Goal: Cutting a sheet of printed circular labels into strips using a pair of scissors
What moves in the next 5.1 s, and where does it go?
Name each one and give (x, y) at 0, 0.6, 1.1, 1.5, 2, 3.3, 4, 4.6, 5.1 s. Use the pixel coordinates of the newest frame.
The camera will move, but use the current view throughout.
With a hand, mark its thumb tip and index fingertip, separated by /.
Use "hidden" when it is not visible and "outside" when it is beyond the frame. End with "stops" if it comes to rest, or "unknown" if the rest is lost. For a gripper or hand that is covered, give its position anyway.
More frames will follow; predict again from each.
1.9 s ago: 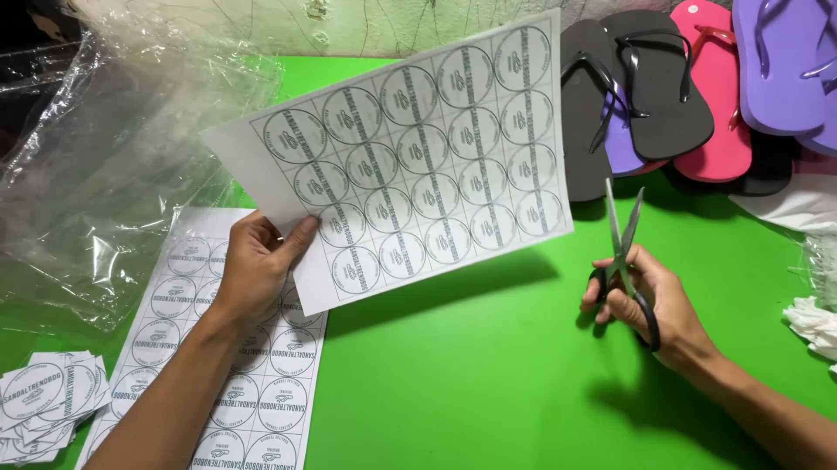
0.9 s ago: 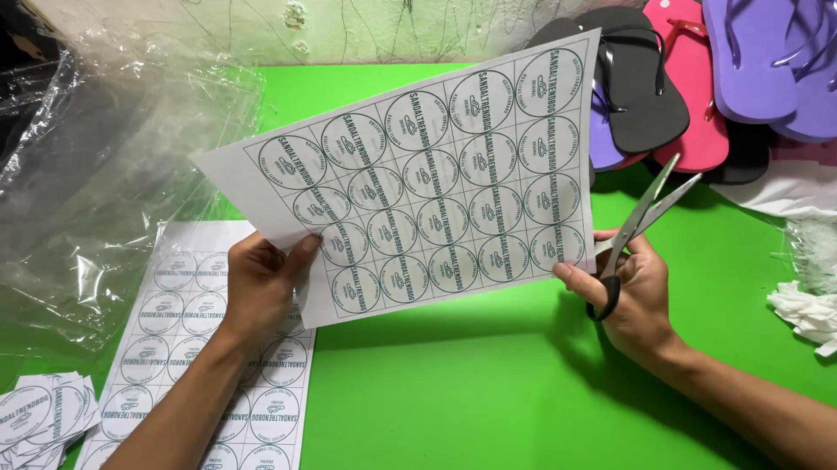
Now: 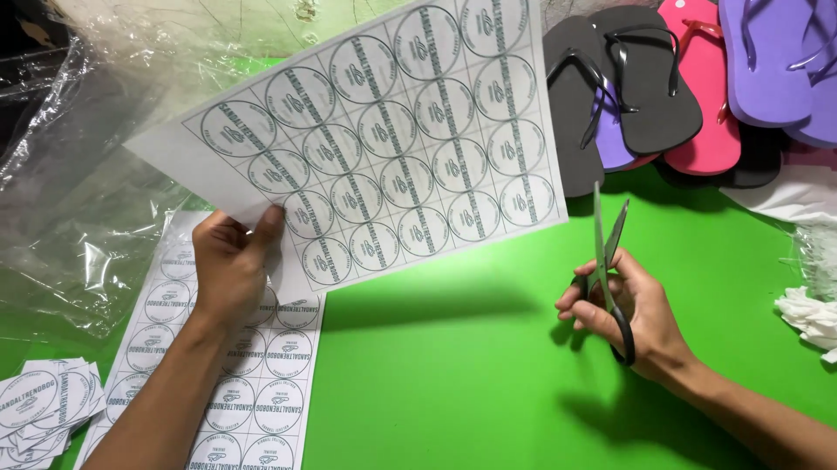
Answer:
sheet of printed circular labels: (373, 150) (388, 156) (388, 164) (398, 167) stops
black-handled scissors: (603, 272) (583, 306) (578, 298) (580, 293) stops
left hand: (280, 211)/(276, 225) (286, 216)/(282, 192) (291, 217)/(287, 198) (296, 220)/(294, 206) (298, 222)/(295, 213) (297, 223)/(295, 218) stops
right hand: (574, 307)/(582, 277) (565, 338)/(586, 327) (557, 333)/(583, 322) (559, 326)/(581, 315) (560, 328)/(583, 317) (559, 329)/(581, 317) (562, 329)/(587, 318) stops

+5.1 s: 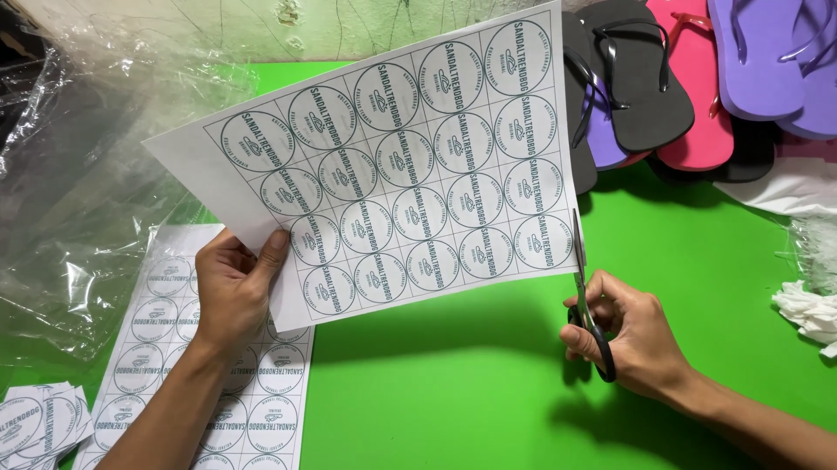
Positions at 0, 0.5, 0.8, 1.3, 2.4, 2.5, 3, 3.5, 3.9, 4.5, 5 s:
sheet of printed circular labels: (392, 172) (390, 173) (390, 174) (390, 173) (400, 179) (400, 179) (401, 180) (401, 181) (404, 183) (421, 210) (425, 212)
black-handled scissors: (582, 292) (582, 291) (580, 290) (581, 287) (588, 286) (588, 286) (587, 283) (586, 281) (591, 277) (602, 284) (604, 279)
left hand: (286, 236)/(285, 235) (288, 237)/(286, 233) (284, 237)/(287, 231) (286, 238)/(287, 226) (289, 242)/(292, 233) (290, 242)/(292, 235) (290, 243)/(292, 247) (293, 244)/(297, 234) (306, 255)/(309, 237) (317, 263)/(297, 285) (321, 266)/(306, 284)
right hand: (562, 333)/(587, 318) (561, 333)/(589, 319) (561, 331)/(588, 317) (562, 328)/(591, 315) (567, 328)/(596, 313) (566, 329)/(594, 314) (566, 326)/(595, 313) (564, 324)/(594, 314) (564, 318)/(594, 312) (570, 322)/(602, 311) (582, 324)/(605, 306)

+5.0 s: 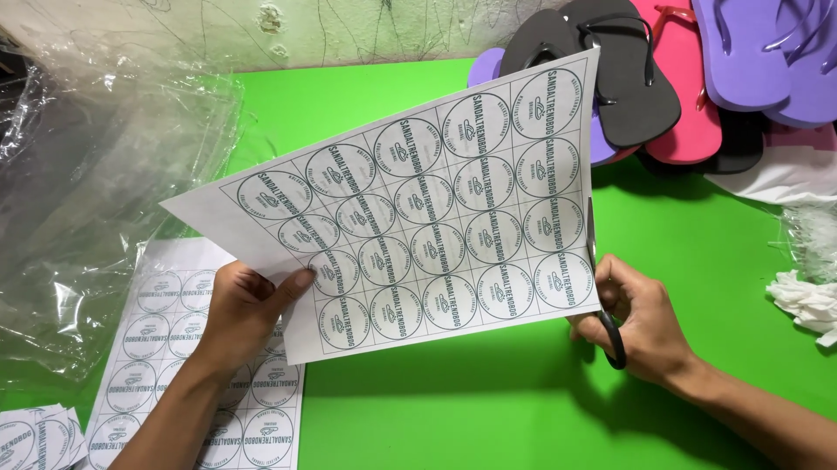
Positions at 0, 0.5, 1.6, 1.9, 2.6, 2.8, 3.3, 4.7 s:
sheet of printed circular labels: (415, 218) (414, 218) (415, 218) (415, 218) (424, 230) stops
left hand: (312, 276)/(297, 295) (312, 276)/(300, 288) (311, 275)/(308, 278) (311, 276)/(314, 263) (316, 280)/(290, 302) (316, 280)/(307, 294) (319, 284)/(320, 286) (317, 287)/(324, 267)
right hand: (575, 324)/(597, 305) (570, 319)/(595, 304) (576, 320)/(595, 305) (567, 316)/(598, 307) (571, 312)/(599, 295) (580, 307)/(603, 293) (564, 310)/(597, 298) (565, 314)/(594, 298)

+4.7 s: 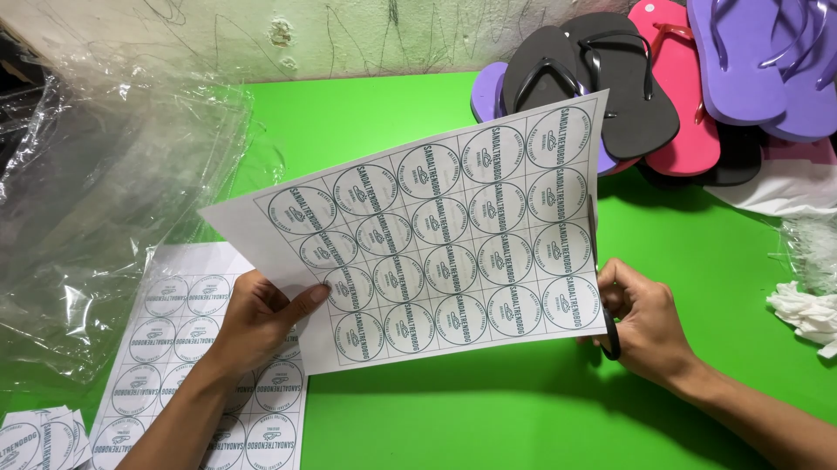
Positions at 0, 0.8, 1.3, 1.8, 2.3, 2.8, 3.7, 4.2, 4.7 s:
sheet of printed circular labels: (432, 240) (418, 239) (439, 270) (443, 271) (443, 268) (443, 268) (447, 276) stops
left hand: (324, 295)/(331, 275) (334, 268)/(333, 279) (327, 298)/(319, 317) (326, 304)/(323, 315) (330, 303)/(330, 308) (332, 306)/(336, 300) (333, 311)/(338, 308) stops

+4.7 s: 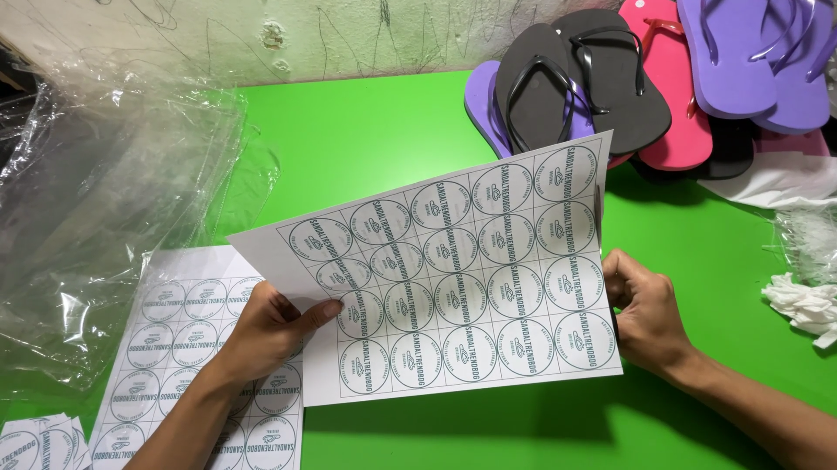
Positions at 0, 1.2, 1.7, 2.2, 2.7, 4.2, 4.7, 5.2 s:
sheet of printed circular labels: (446, 274) (448, 290) (450, 296) (450, 295) (453, 310) stops
left hand: (333, 309)/(336, 311) (341, 307)/(348, 296) (342, 314)/(354, 295) (342, 322)/(348, 321) (341, 311)/(348, 295) (339, 313)/(351, 282) (345, 307)/(360, 282) (345, 309)/(358, 281)

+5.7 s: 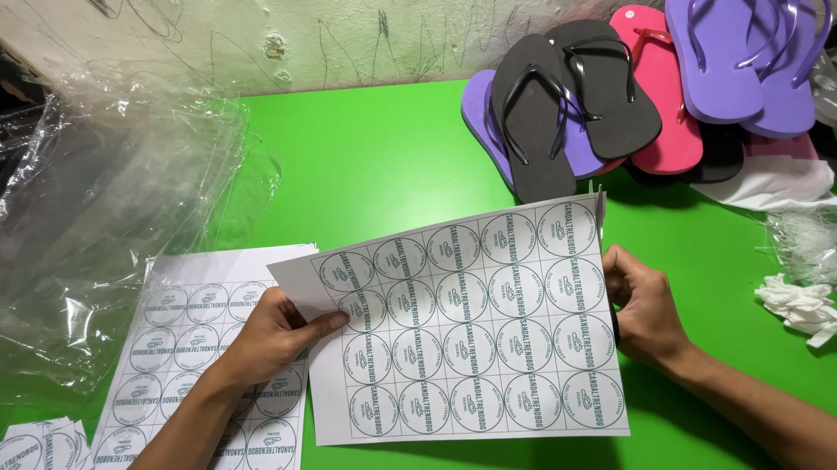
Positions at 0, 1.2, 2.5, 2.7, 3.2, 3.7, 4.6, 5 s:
sheet of printed circular labels: (455, 322) (451, 321) (448, 322) (449, 321) (449, 322) (442, 303) (453, 324) (455, 326)
left hand: (346, 317)/(363, 288) (341, 317)/(357, 290) (344, 319)/(361, 293) (345, 318)/(361, 294) (344, 318)/(358, 302) (335, 311)/(342, 291) (350, 321)/(351, 319) (349, 321)/(358, 307)

